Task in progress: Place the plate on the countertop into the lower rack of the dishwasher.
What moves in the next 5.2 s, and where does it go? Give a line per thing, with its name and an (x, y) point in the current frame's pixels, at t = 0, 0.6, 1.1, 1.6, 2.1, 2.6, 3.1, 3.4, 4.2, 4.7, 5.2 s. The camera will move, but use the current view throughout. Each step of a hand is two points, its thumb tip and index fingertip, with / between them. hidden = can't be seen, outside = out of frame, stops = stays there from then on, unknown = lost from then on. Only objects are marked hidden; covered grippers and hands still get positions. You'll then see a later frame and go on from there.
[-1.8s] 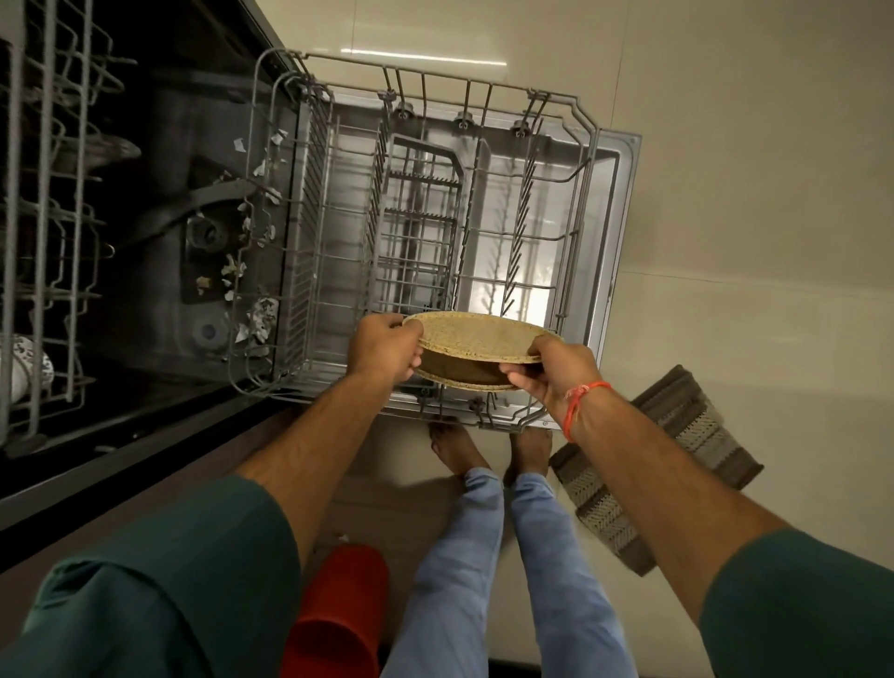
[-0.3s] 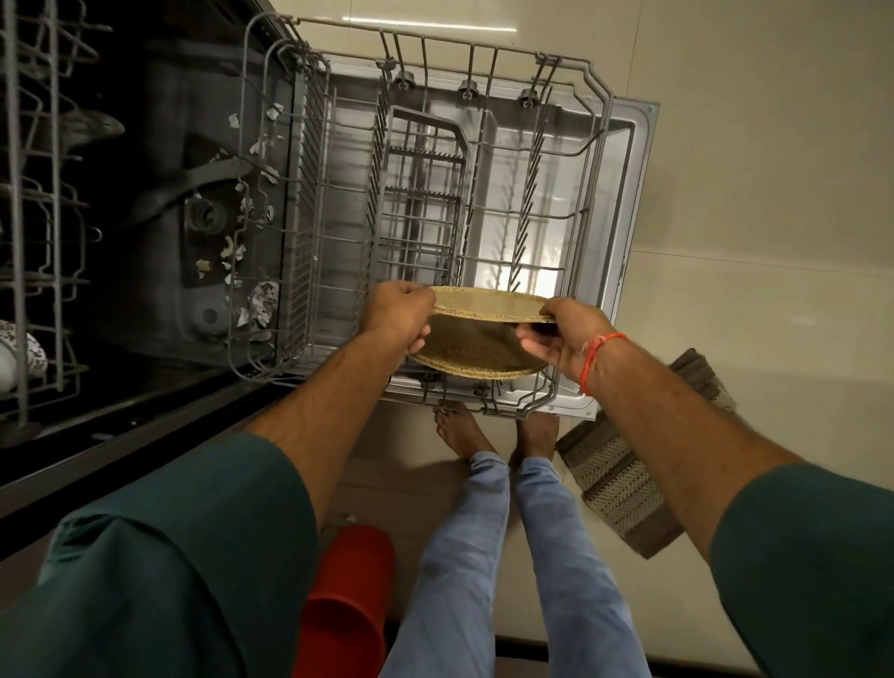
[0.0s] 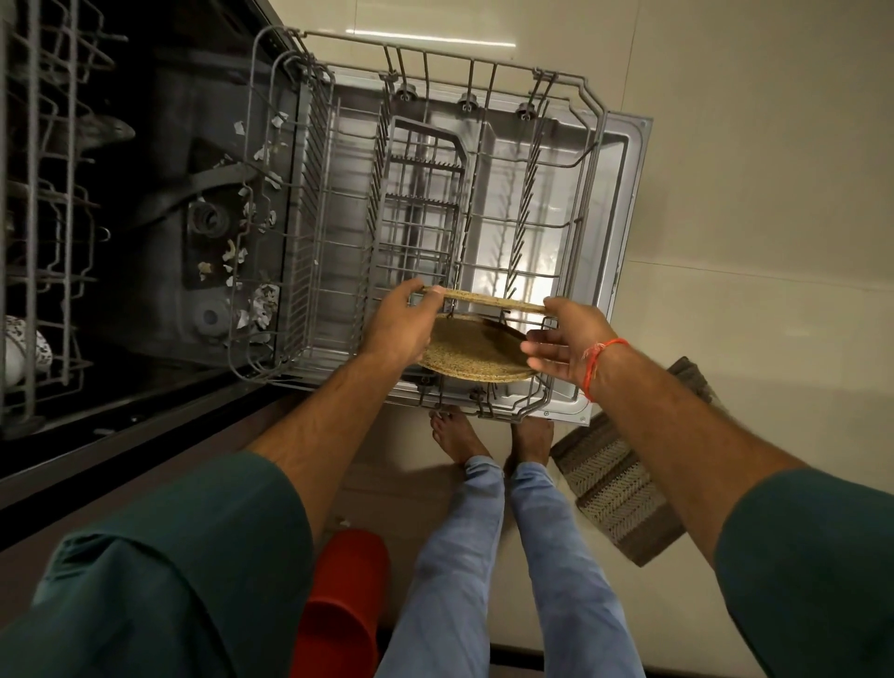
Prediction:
round white plate: hidden hidden hidden outside outside outside outside hidden hidden outside (521, 431)
left hand: (437, 285)/(421, 273) (425, 312)/(393, 290) unknown
right hand: (546, 301)/(547, 311) (532, 301)/(570, 268) unknown

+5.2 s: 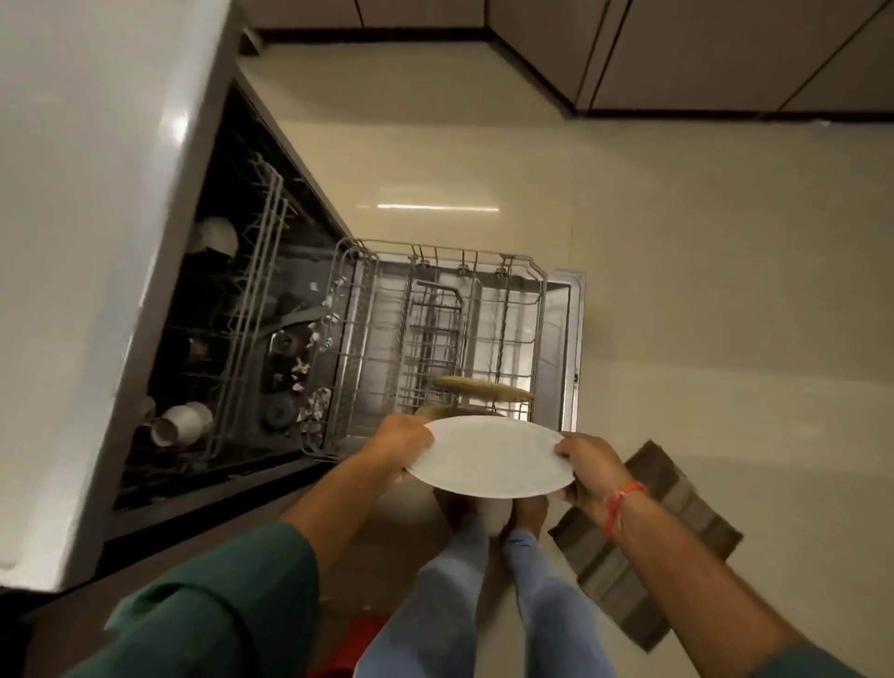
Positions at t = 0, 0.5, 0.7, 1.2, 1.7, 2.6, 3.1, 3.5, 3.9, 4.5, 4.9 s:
round white plate: (490, 456) (475, 389) (476, 376) (481, 360) (465, 360) (472, 286) (479, 335) (480, 354) (483, 359) (489, 364) (489, 364)
left hand: (425, 440)/(437, 438) (416, 382)/(427, 375) (421, 369)/(429, 373) (431, 346)/(437, 358) (434, 334)/(433, 351) (446, 301)/(454, 240) (457, 310)/(470, 304) (455, 341)/(470, 329) (449, 354)/(462, 333) (454, 333)/(444, 303) (431, 333)/(400, 292)
right hand: (559, 455)/(546, 444) (531, 396)/(521, 391) (528, 387)/(518, 388) (528, 364)/(517, 369) (512, 362)/(507, 365) (508, 334)/(521, 303) (515, 326)/(515, 317) (513, 347)/(512, 345) (516, 357)/(516, 341) (489, 326)/(503, 299) (456, 326)/(467, 287)

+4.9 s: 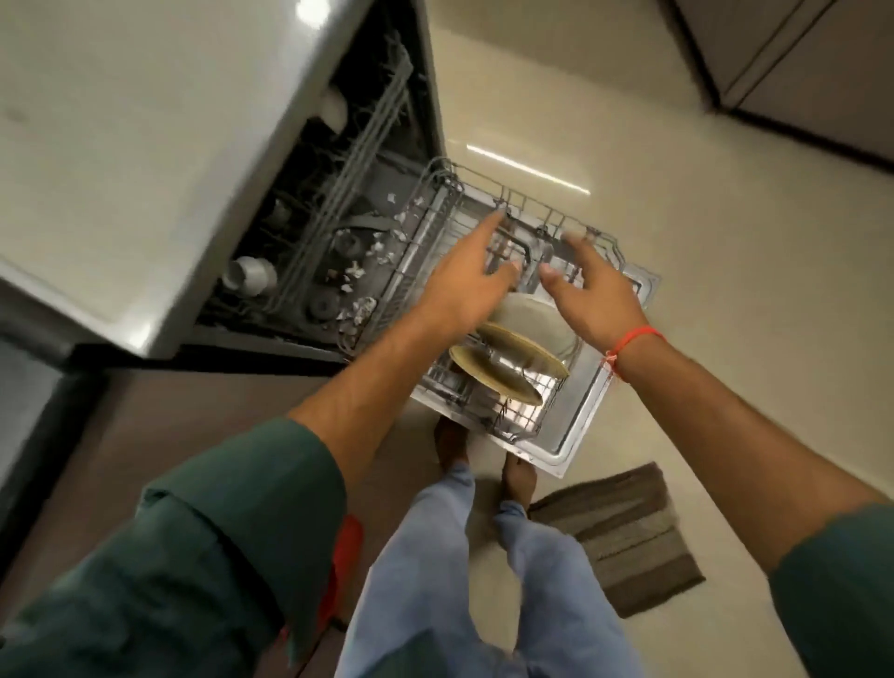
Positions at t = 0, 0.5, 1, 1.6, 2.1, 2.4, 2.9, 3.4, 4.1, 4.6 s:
round green plate: hidden outside outside outside outside outside outside outside (379, 276) (670, 160)
left hand: (516, 258)/(498, 208) outside outside outside outside outside outside outside (242, 336)/(252, 284) (575, 128)/(583, 107)
right hand: (544, 260)/(565, 226) outside outside outside outside outside outside outside (467, 300)/(462, 277) (763, 202)/(746, 198)

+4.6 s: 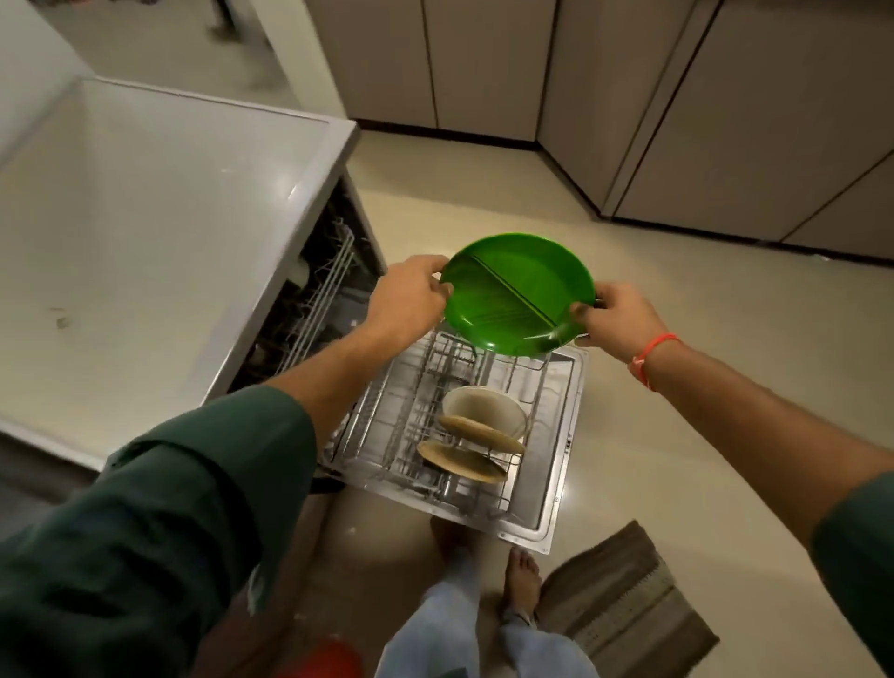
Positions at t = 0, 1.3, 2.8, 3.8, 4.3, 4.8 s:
round green plate: (517, 294) (494, 369) (498, 386) stops
left hand: (451, 287)/(456, 272) (461, 363)/(462, 363) (465, 371)/(462, 355) (214, 423)/(180, 383) outside unknown
right hand: (575, 312)/(561, 312) (530, 379)/(526, 377) (506, 370)/(512, 361) (340, 379)/(343, 339) outside outside

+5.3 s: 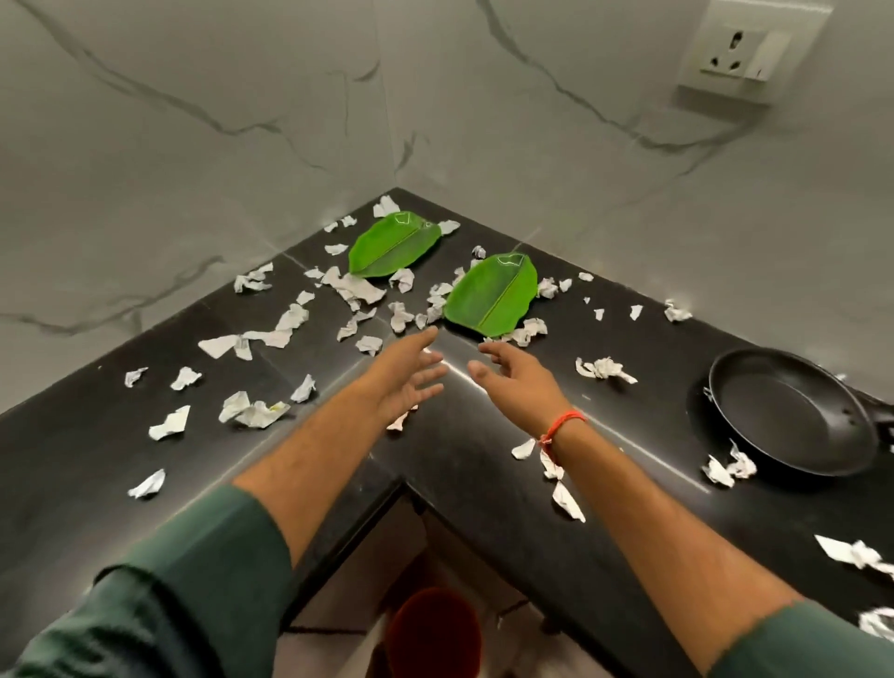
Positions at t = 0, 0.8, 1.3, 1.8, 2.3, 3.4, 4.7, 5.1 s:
green leaf-shaped plate: (492, 294) (496, 272) (609, 381) outside hidden outside outside outside
left hand: (438, 332)/(437, 338) (473, 296)/(465, 294) (534, 407)/(534, 419) outside unknown
right hand: (472, 362)/(478, 345) (499, 343)/(507, 342) (660, 399)/(651, 387) outside unknown

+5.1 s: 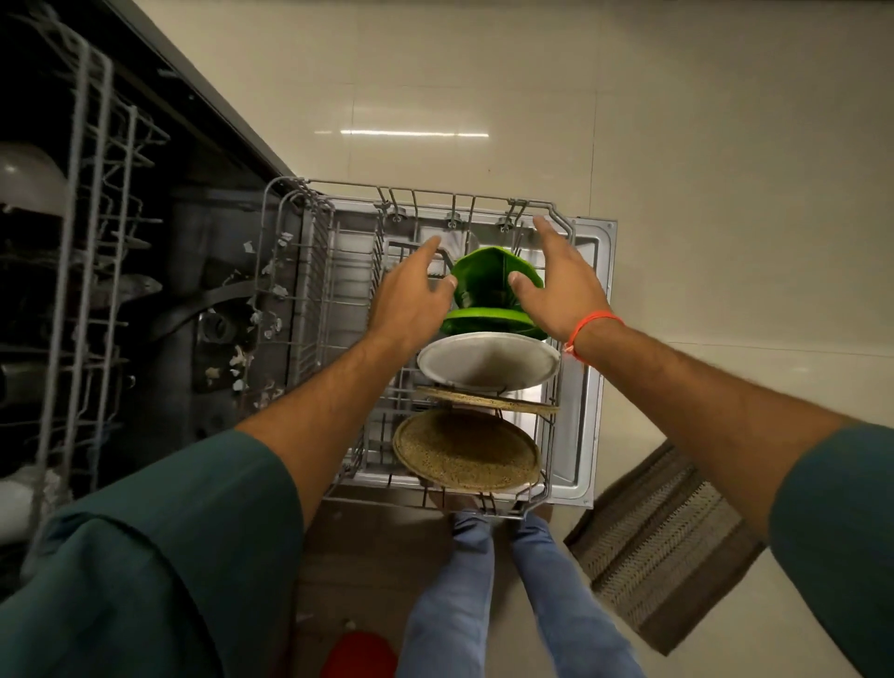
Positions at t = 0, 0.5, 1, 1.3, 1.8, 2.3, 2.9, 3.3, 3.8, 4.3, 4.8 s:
left hand: (452, 276)/(436, 232) (392, 347)/(329, 278) unknown
right hand: (512, 273)/(539, 215) (451, 337)/(477, 232) unknown

